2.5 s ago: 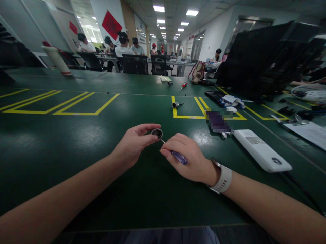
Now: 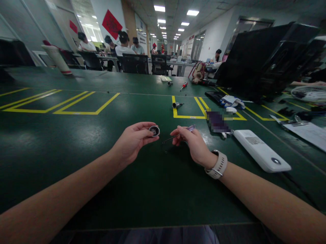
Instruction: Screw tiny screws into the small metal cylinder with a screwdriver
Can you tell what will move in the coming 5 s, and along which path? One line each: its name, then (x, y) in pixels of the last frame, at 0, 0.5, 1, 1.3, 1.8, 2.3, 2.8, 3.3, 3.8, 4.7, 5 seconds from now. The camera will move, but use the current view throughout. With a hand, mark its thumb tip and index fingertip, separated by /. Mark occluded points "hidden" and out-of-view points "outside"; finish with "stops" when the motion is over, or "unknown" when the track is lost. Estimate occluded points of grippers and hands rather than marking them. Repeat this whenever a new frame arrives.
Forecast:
small metal cylinder: (154, 131) (155, 131) (158, 132) (166, 142) (160, 136) (157, 133) (156, 131) (157, 135) (155, 136) (154, 129) (156, 132)
purple-handled screwdriver: (180, 133) (184, 135) (182, 136) (183, 136) (184, 135) (182, 138) (181, 147) (177, 152) (182, 145) (178, 145) (183, 146)
left hand: (155, 133)/(156, 125) (155, 134)/(157, 126) (159, 134)/(160, 125) (168, 144)/(169, 134) (162, 137)/(162, 129) (157, 134)/(158, 126) (157, 133)/(157, 125) (161, 134)/(159, 128) (160, 134)/(159, 129) (155, 131)/(152, 125) (157, 133)/(156, 126)
right hand: (177, 127)/(172, 136) (175, 128)/(178, 137) (172, 132)/(175, 141) (170, 133)/(173, 143) (175, 128)/(178, 137) (171, 133)/(174, 144) (169, 144)/(169, 148) (164, 148)/(163, 150) (169, 140)/(168, 147) (165, 140)/(170, 152) (171, 140)/(172, 149)

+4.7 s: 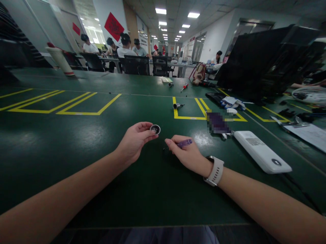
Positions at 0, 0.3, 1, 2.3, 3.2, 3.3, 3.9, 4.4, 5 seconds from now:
small metal cylinder: (155, 129) (157, 132) (159, 137) (131, 119) (140, 121) (144, 123) (152, 136) (151, 136) (148, 135)
purple-handled screwdriver: (179, 145) (184, 146) (181, 150) (179, 146) (180, 137) (181, 135) (175, 143) (173, 138) (168, 137)
left hand: (156, 132)/(153, 126) (159, 133)/(158, 126) (162, 136)/(164, 131) (135, 123)/(135, 115) (149, 126)/(142, 119) (153, 129)/(147, 121) (160, 137)/(156, 138) (159, 136)/(154, 139) (157, 135)/(151, 138)
right hand: (167, 140)/(171, 152) (172, 140)/(173, 149) (169, 146)/(167, 149) (169, 142)/(167, 147) (174, 135)/(176, 137) (178, 131)/(179, 135) (167, 144)/(164, 146) (172, 136)/(169, 139) (171, 136)/(166, 138)

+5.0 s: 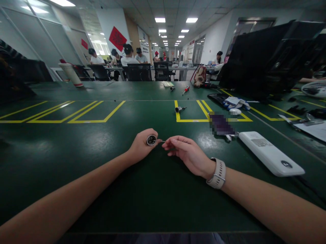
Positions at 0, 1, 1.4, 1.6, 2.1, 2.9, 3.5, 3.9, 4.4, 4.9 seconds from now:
purple-handled screwdriver: (169, 142) (169, 143) (170, 143) (170, 143) (170, 144) (173, 143) (172, 151) (170, 143) (170, 143) (174, 147)
right hand: (172, 141)/(167, 143) (172, 140)/(168, 141) (172, 140)/(168, 141) (172, 141)/(169, 142) (172, 141)/(169, 142) (175, 138)/(172, 142) (166, 153)/(158, 151) (170, 142)/(165, 141) (170, 143)/(165, 142) (167, 150)/(161, 147)

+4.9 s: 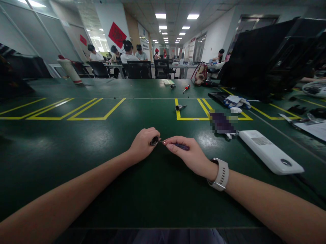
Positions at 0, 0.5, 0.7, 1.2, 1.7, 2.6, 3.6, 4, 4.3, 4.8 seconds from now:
purple-handled screwdriver: (175, 144) (176, 140) (175, 146) (172, 140) (173, 141) (173, 136) (178, 138) (183, 137) (176, 141) (178, 139)
right hand: (168, 147)/(162, 144) (171, 141)/(166, 140) (168, 148)/(163, 146) (174, 136)/(170, 138) (171, 141)/(166, 142) (177, 133)/(174, 135) (178, 134)/(176, 137) (178, 137)/(176, 141) (182, 150)/(175, 152) (184, 146)/(177, 150)

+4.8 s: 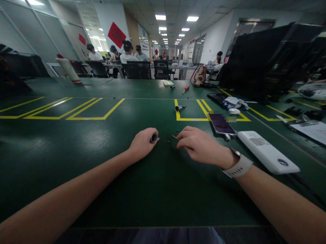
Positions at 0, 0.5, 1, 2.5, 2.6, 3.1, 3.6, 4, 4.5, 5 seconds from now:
small metal cylinder: (153, 138) (154, 139) (156, 140) (157, 139) (159, 137) (168, 132) (167, 129) (170, 130) (170, 129) (169, 126)
purple-handled screwdriver: (178, 139) (178, 139) (173, 151) (177, 137) (178, 135) (191, 128) (186, 128) (188, 128) stops
left hand: (157, 139)/(156, 139) (160, 139)/(157, 140) (160, 141)/(158, 142) (158, 139)/(161, 141) (159, 137)/(161, 138) (170, 131)/(171, 133) (169, 130)/(170, 131) (170, 129)/(172, 131) (171, 128)/(173, 131) (169, 127)/(171, 128)
right hand: (185, 146)/(177, 149) (174, 144)/(167, 139) (168, 154)/(160, 151) (175, 138)/(170, 137) (177, 134)/(173, 134) (184, 131)/(180, 130) (185, 126)/(183, 125) stops

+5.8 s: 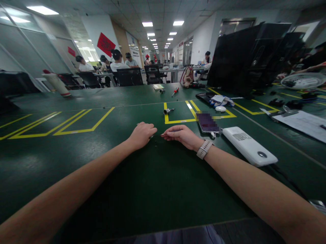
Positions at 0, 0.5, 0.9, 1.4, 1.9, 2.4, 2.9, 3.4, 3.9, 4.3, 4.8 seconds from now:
small metal cylinder: (151, 136) (133, 137) (123, 133) (128, 136) (139, 141) (139, 141) (140, 141) (140, 142) stops
purple-handled screwdriver: (169, 134) (172, 130) (145, 148) (160, 134) (163, 135) (161, 137) (163, 133) (155, 148) (151, 160) (151, 159) (163, 135)
left hand: (150, 134)/(153, 136) (143, 137)/(135, 138) (136, 135)/(129, 134) (134, 138)/(134, 132) (139, 144)/(142, 135) (139, 145)/(143, 135) (139, 144)/(142, 134) (140, 146)/(143, 136) (141, 145)/(143, 138) stops
right hand: (165, 134)/(164, 134) (168, 132)/(166, 129) (147, 151)/(140, 149) (153, 136)/(151, 137) (156, 137)/(160, 141) (153, 139)/(157, 144) (160, 129)/(160, 134) (148, 150)/(143, 147) (144, 159)/(139, 158) (143, 159)/(140, 157) (156, 135)/(157, 138)

